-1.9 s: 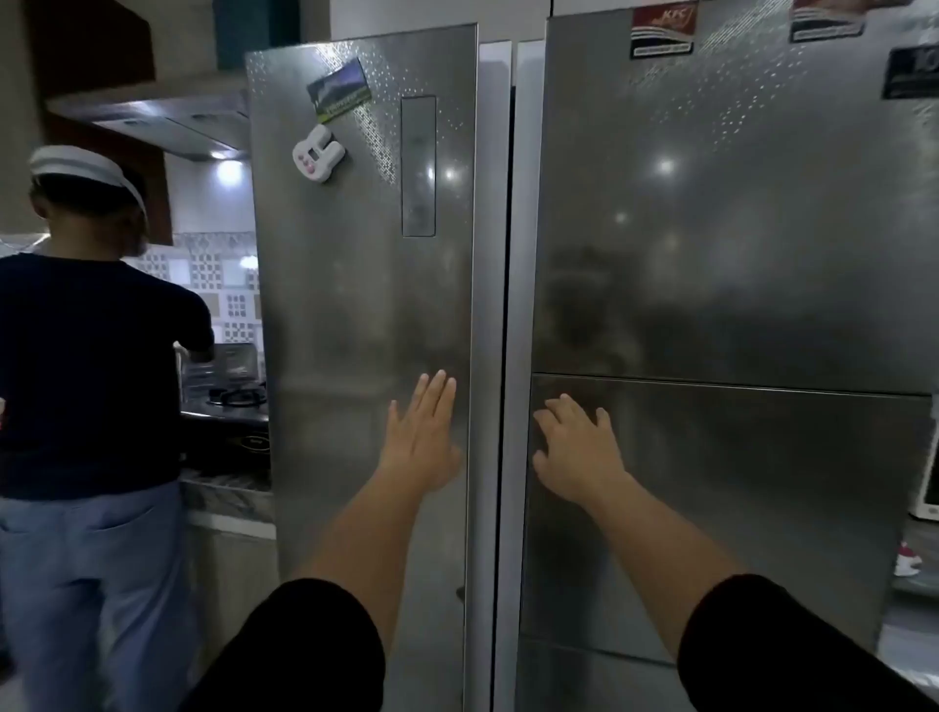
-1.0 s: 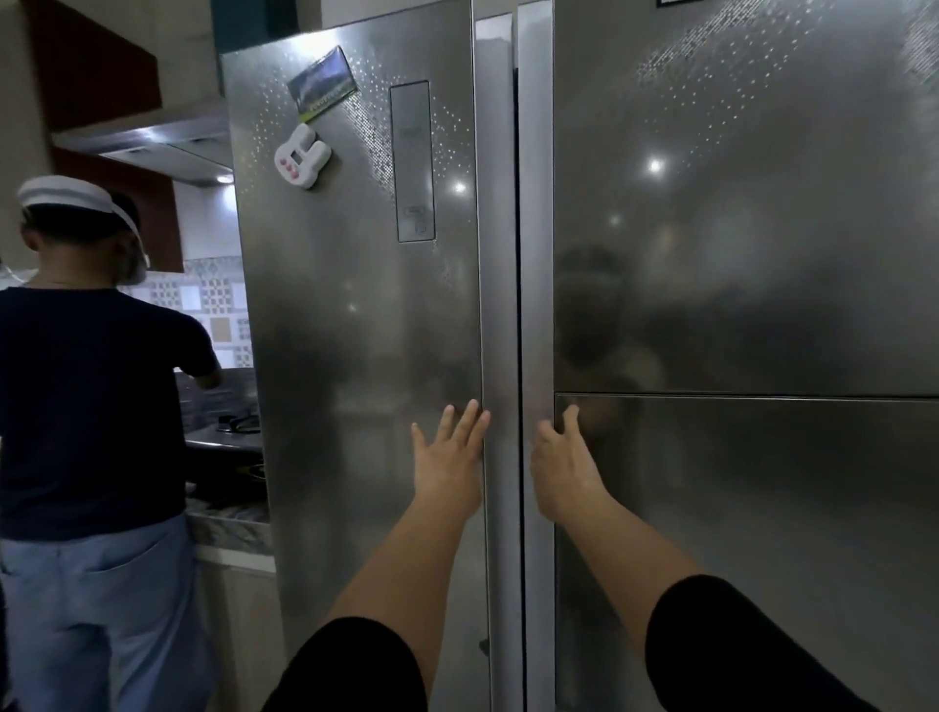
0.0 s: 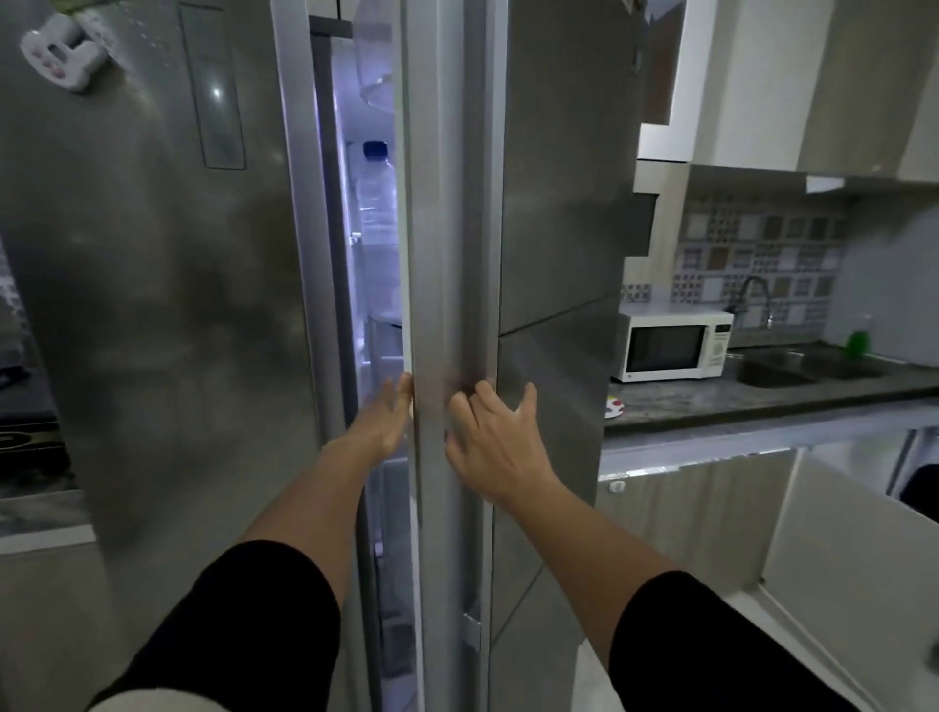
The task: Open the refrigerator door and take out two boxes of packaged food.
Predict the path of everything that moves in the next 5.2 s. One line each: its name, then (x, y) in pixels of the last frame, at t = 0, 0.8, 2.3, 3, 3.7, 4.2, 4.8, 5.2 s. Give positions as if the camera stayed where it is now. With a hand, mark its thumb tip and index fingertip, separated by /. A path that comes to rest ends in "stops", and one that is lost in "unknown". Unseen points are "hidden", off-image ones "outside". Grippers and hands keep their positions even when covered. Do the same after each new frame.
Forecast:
steel refrigerator door: (521, 352) (671, 405) (684, 387) stops
left hand: (413, 366)/(400, 375) (625, 472)/(517, 421) (601, 389)/(551, 381) (399, 368)/(373, 359) (416, 325)/(390, 313) (439, 324)/(404, 329) (427, 317)/(423, 332) (434, 318)/(429, 331)
right hand: (454, 438)/(467, 420) (732, 469)/(750, 450) (743, 404)/(744, 392) (489, 367)/(500, 363) (449, 330)/(467, 321) (454, 313)/(479, 322) (451, 322)/(462, 344) (442, 320)/(445, 336)

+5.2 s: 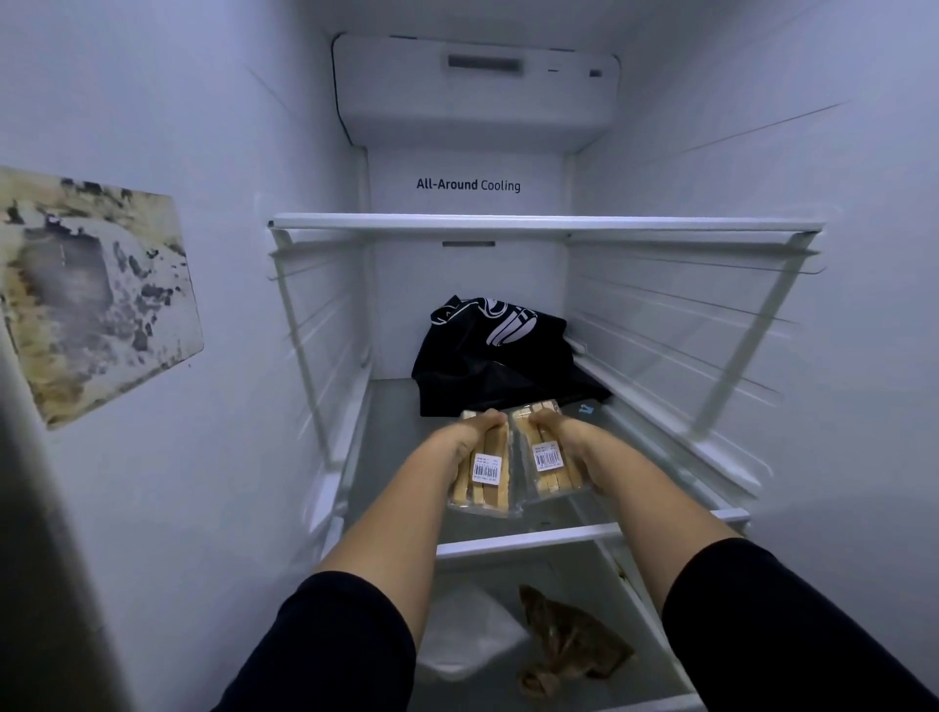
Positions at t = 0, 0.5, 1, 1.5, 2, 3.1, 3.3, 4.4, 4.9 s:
clear plastic sandwich box: (484, 464) (487, 475) (480, 521) outside hidden hidden hidden hidden hidden
clear plastic sandwich box: (547, 451) (567, 453) (631, 531) outside hidden hidden hidden hidden hidden
left hand: (508, 416)/(498, 447) (513, 420)/(504, 453) (484, 445)/(496, 484) outside unknown
right hand: (525, 416)/(530, 447) (562, 421)/(574, 459) (635, 481)/(592, 488) unknown

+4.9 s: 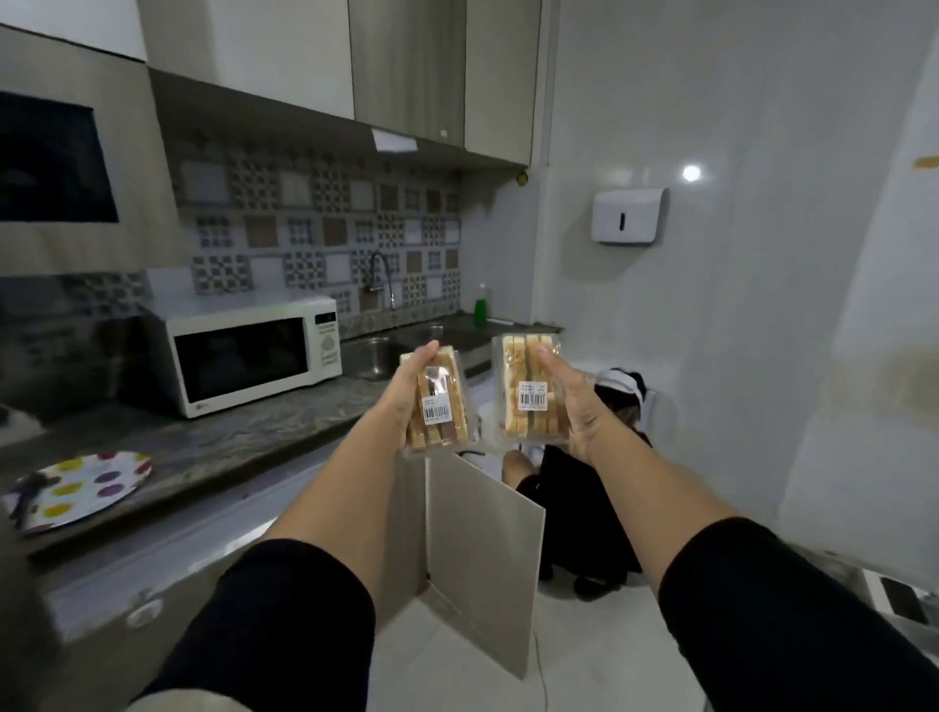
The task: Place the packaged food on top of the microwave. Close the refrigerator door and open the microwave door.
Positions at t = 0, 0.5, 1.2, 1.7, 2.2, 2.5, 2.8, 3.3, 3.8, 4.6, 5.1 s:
clear plastic sandwich box: (436, 401) (342, 384) (309, 327) (271, 311) (240, 282) (232, 285) (226, 290) stops
clear plastic sandwich box: (530, 388) (415, 357) (356, 308) (319, 305) (288, 280) (270, 284) (262, 291) stops
left hand: (443, 349)/(455, 385) (341, 340)/(356, 368) (302, 293)/(294, 323) (266, 281)/(250, 312) (241, 260)/(238, 283) (231, 262)/(227, 289) (216, 269)/(217, 290) (209, 271)/(197, 289) (191, 271)/(184, 295) (145, 304)/(112, 322) (131, 337)/(83, 364)
right hand: (532, 351)/(513, 376) (417, 330)/(402, 351) (349, 289)/(339, 305) (314, 290)/(306, 302) (284, 265)/(278, 278) (262, 266)/(263, 287) (252, 273)/(264, 272) (252, 280)/(255, 278) (253, 270)/(260, 263) (222, 288)/(220, 281) (197, 323)/(176, 315)

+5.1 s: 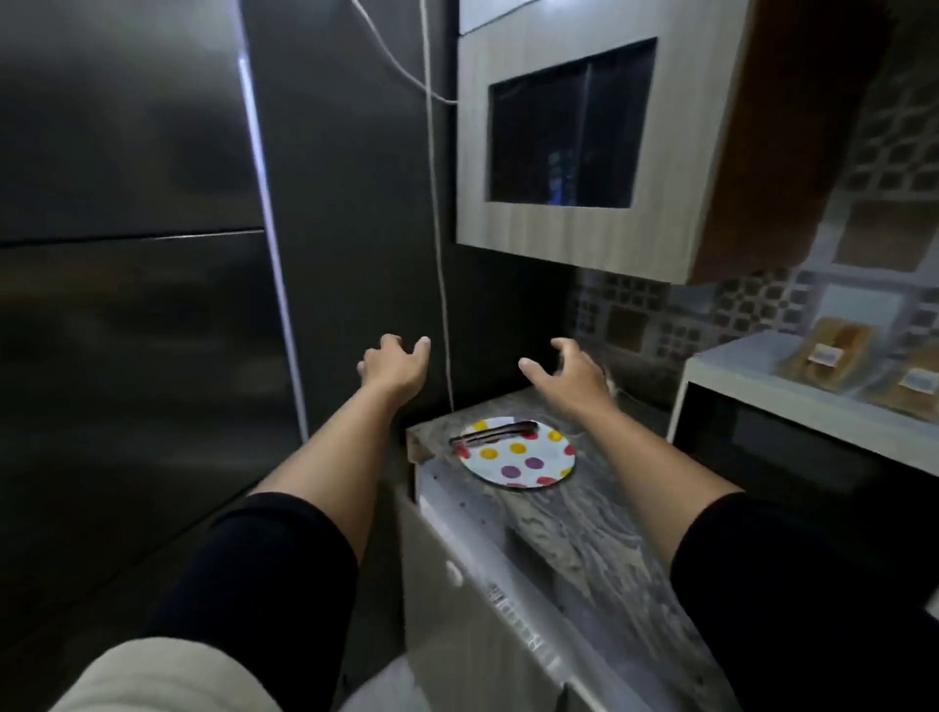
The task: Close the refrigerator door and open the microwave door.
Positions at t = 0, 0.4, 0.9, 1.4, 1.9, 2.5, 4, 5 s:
steel refrigerator door: (132, 323) (132, 323) (126, 335) (117, 325) (153, 311) (200, 294) (214, 274) (118, 286)
left hand: (417, 335)/(389, 341) (108, 343)/(66, 324) outside outside outside (55, 272)/(17, 233) (190, 303)/(205, 273) (238, 326)/(243, 288)
right hand: (517, 357)/(547, 340) (264, 359)/(308, 323) (11, 412)/(48, 337) (56, 341)/(46, 274) (89, 320)/(63, 269) (130, 307)/(104, 263) (179, 306)/(193, 266) (271, 348)/(300, 314)

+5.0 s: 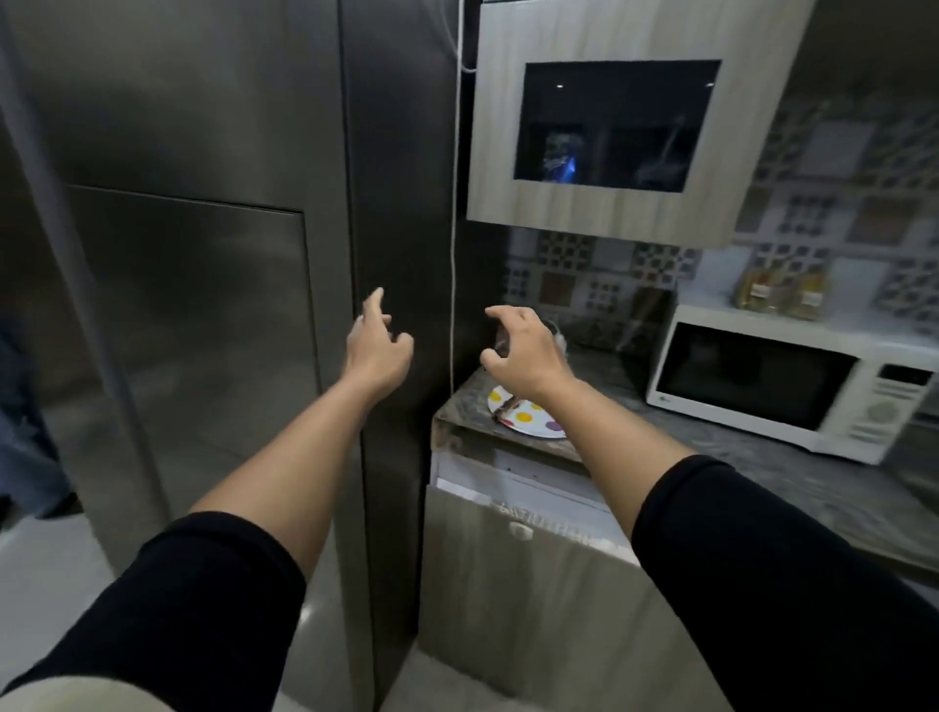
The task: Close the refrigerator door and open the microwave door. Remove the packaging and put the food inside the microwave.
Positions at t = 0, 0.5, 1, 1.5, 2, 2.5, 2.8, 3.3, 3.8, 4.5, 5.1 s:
white microwave door with dark window: (753, 376) (753, 376) (753, 376) (753, 376) (753, 376) (751, 373) (756, 376) (753, 389) (664, 391) (648, 389) (658, 364)
left hand: (408, 332)/(382, 286) (633, 383)/(620, 340) (707, 344)/(698, 317) (768, 347)/(765, 325) (786, 335)/(774, 312) (792, 324)/(774, 312) (800, 326)/(773, 315) (782, 337)/(764, 324) (682, 335)/(678, 327) (696, 314)/(678, 303) (778, 296)/(737, 266)
right hand: (491, 347)/(494, 307) (731, 397)/(742, 369) (783, 370)/(793, 354) (820, 378)/(832, 373) (824, 388)/(827, 383) (832, 405)/(829, 396) (830, 410)/(826, 405) (830, 348)/(831, 349) (692, 346)/(691, 357) (715, 329)/(727, 331) (802, 290)/(844, 278)

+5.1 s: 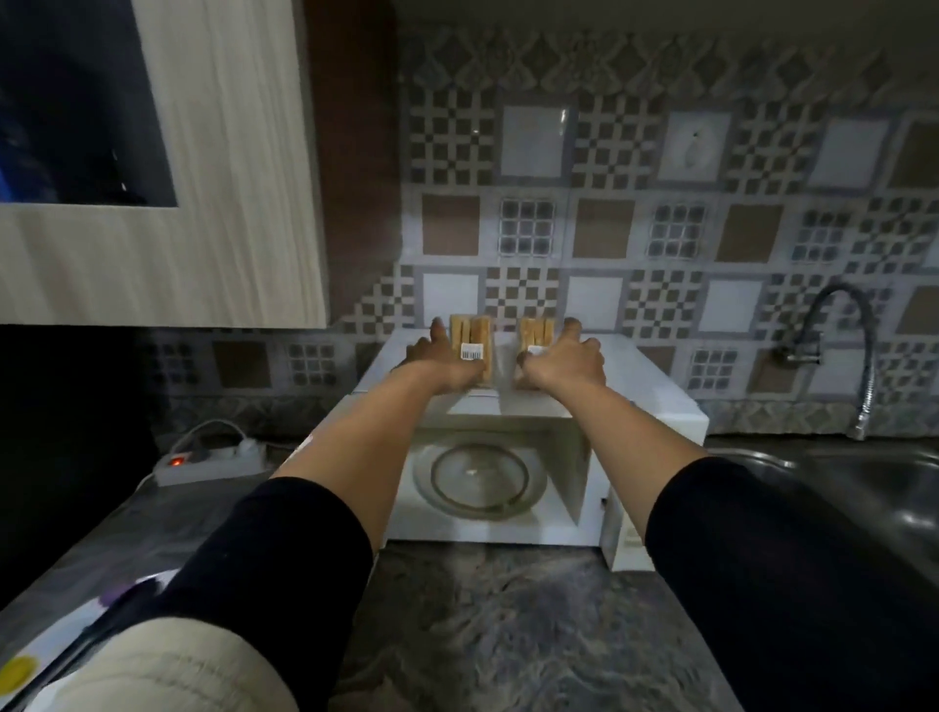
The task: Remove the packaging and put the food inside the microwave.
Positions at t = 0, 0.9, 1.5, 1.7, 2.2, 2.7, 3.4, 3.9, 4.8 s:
clear plastic sandwich box: (471, 346) (472, 342) (438, 431) (426, 512) (424, 683) (440, 669) (407, 695) stops
clear plastic sandwich box: (537, 345) (540, 346) (544, 428) (544, 492) (544, 632) (539, 640) (542, 649) (542, 646) (541, 627)
left hand: (489, 365)/(432, 318) (492, 366)/(437, 314) (476, 433)/(403, 372) (472, 495)/(394, 432) (458, 643)/(394, 573) (480, 670)/(460, 592) outside/(512, 648) outside/(512, 647) (520, 542)/(518, 540)
right hand: (516, 353)/(569, 322) (517, 358)/(562, 317) (517, 446)/(578, 385) (517, 509)/(582, 448) (521, 658)/(574, 582) (520, 687)/(559, 604) outside (558, 700)/(547, 688) (562, 578)/(569, 575)

